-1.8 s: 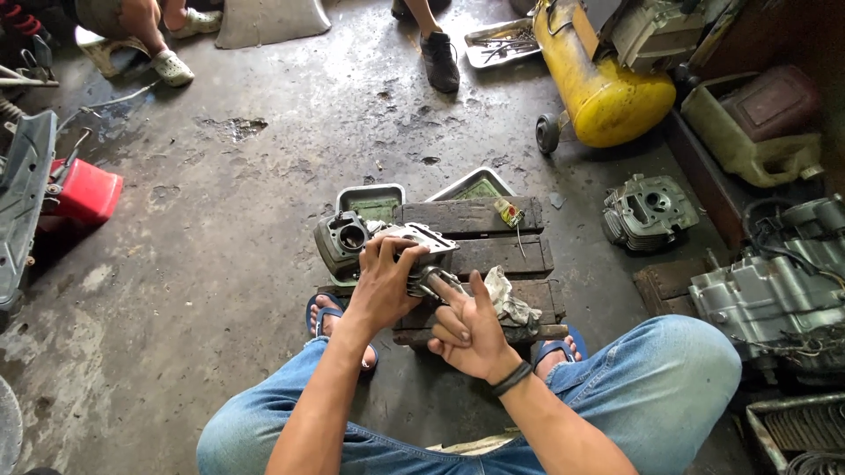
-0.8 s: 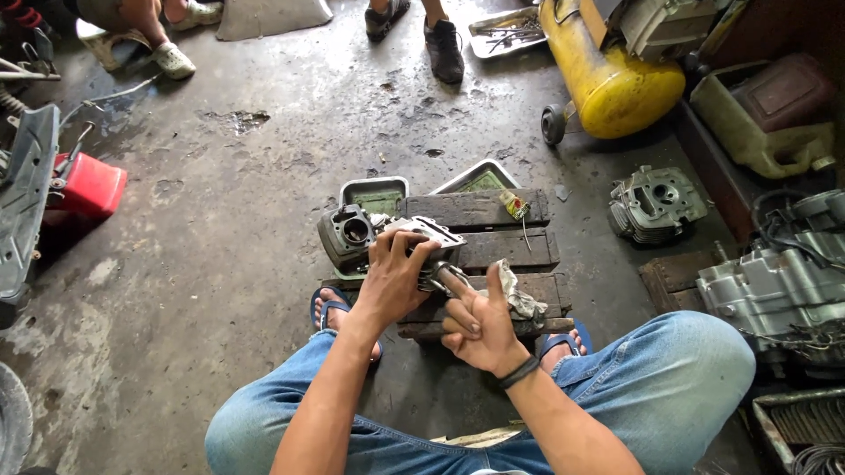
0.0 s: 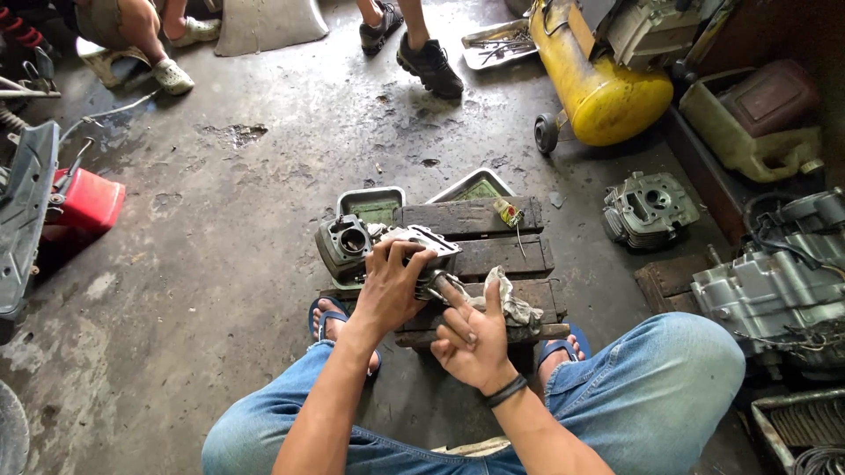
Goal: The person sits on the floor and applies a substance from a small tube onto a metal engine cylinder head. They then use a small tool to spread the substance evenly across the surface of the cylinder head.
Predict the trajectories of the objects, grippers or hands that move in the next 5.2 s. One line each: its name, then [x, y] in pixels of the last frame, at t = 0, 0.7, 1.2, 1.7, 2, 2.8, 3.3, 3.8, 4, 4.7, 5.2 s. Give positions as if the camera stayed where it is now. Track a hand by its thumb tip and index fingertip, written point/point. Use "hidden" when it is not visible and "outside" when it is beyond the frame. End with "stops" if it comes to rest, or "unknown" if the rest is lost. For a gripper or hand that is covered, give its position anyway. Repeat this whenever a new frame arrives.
right hand: [499, 278]/[438, 275] [477, 278]/[433, 278] [467, 274]/[435, 279] [463, 279]/[437, 281] [454, 284]/[437, 280] [448, 294]/[433, 282] [436, 299]/[431, 283] [432, 303]/[435, 285] stops

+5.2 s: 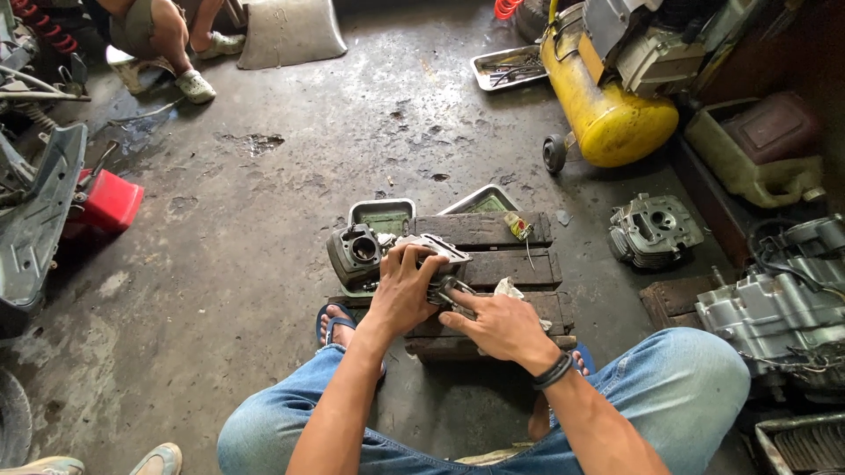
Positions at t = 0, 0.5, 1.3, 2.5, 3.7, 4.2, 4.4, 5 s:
right hand: [442, 313]/[443, 292] [433, 318]/[444, 295] [432, 317]/[444, 297] [475, 305]/[452, 283] [465, 325]/[448, 288] [449, 339]/[444, 289] [443, 335]/[445, 290] [457, 324]/[437, 285]

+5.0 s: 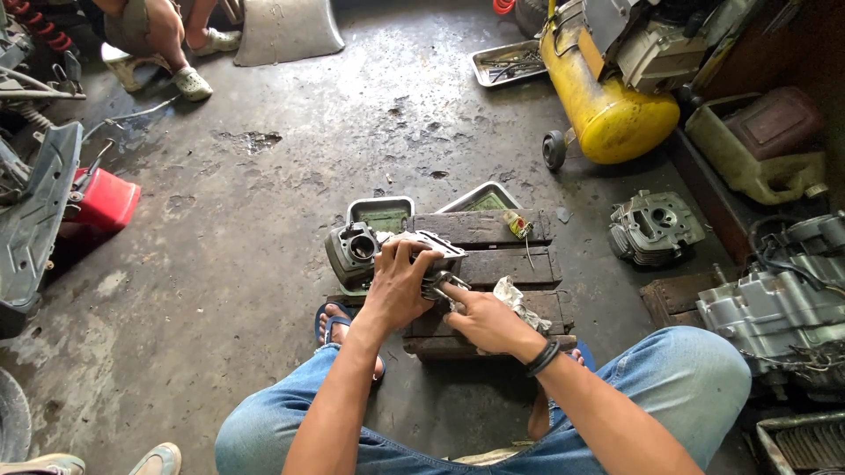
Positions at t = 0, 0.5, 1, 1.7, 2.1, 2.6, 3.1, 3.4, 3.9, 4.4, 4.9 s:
finned metal cylinder head: [425, 264] [422, 264] [426, 261] [427, 261] [434, 254] stops
left hand: [428, 297]/[441, 254] [425, 297]/[438, 255] [426, 296]/[440, 254] [427, 295]/[441, 253] [435, 279]/[450, 247] stops
right hand: [455, 321]/[435, 282] [451, 323]/[441, 284] [451, 321]/[439, 281] [463, 302]/[446, 280] [475, 281]/[469, 265] [479, 284]/[463, 268] [485, 283]/[471, 272] [494, 286]/[476, 273] [472, 308]/[467, 276] [451, 311]/[451, 283] [469, 306]/[464, 278]

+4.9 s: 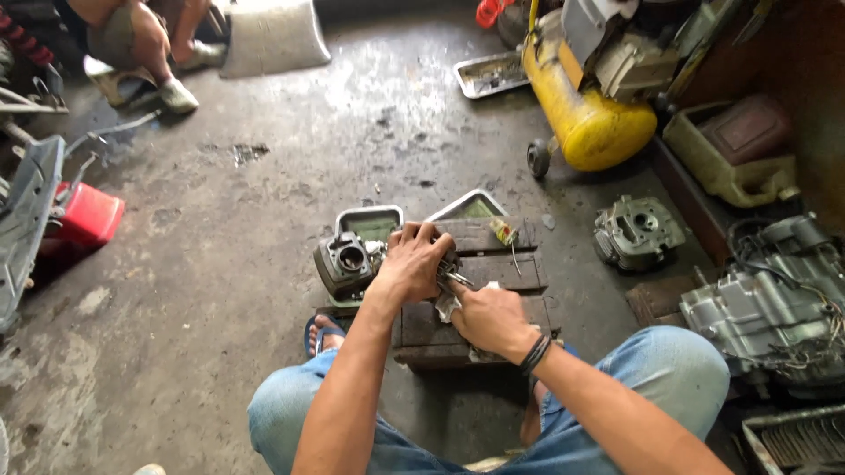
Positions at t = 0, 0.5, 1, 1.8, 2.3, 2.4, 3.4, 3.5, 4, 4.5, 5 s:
finned metal cylinder head: [428, 260] [427, 257] [428, 260] [423, 260] [429, 262] [428, 261] [438, 248] stops
left hand: [428, 282]/[443, 249] [429, 280]/[444, 247] [428, 286]/[445, 250] [444, 298]/[445, 233] [463, 291]/[394, 248] [461, 291]/[398, 247] [453, 256]/[448, 233] [454, 255]/[450, 234] stops
right hand: [461, 310]/[456, 283] [461, 311]/[452, 283] [469, 304]/[461, 285] [475, 299]/[473, 295] [477, 295]/[476, 300] [476, 295]/[475, 299] [481, 295]/[468, 278] [483, 293]/[468, 274] [485, 296]/[471, 278] stops

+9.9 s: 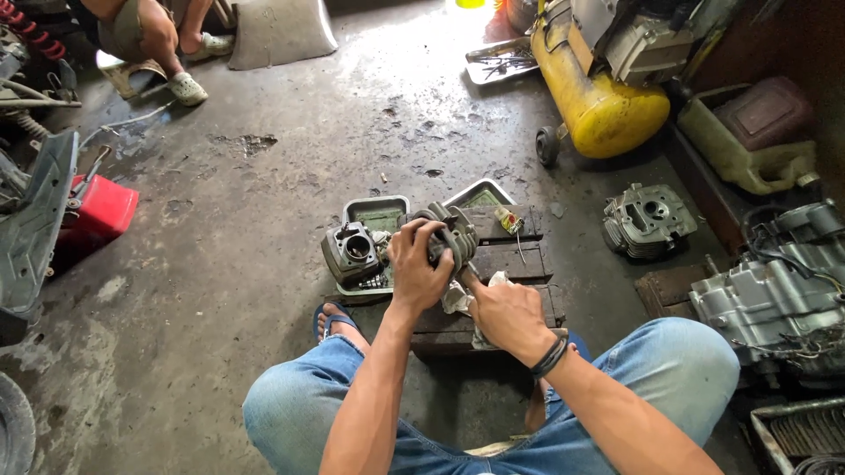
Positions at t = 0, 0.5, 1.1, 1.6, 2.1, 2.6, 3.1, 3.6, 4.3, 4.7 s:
left hand: [451, 251]/[447, 226] [446, 241]/[445, 231] [456, 238]/[452, 232] [464, 234]/[458, 229] [462, 233]/[456, 228] [458, 234]/[456, 228] [458, 234]/[455, 229] [455, 235]/[454, 229] stops
right hand: [481, 299]/[464, 272] [476, 298]/[466, 280] [479, 299]/[481, 295] [491, 293]/[484, 291] [481, 302]/[471, 280] [472, 303]/[468, 284] [479, 307]/[466, 280] [470, 312]/[462, 287] [462, 308]/[454, 274] [466, 294]/[458, 292]

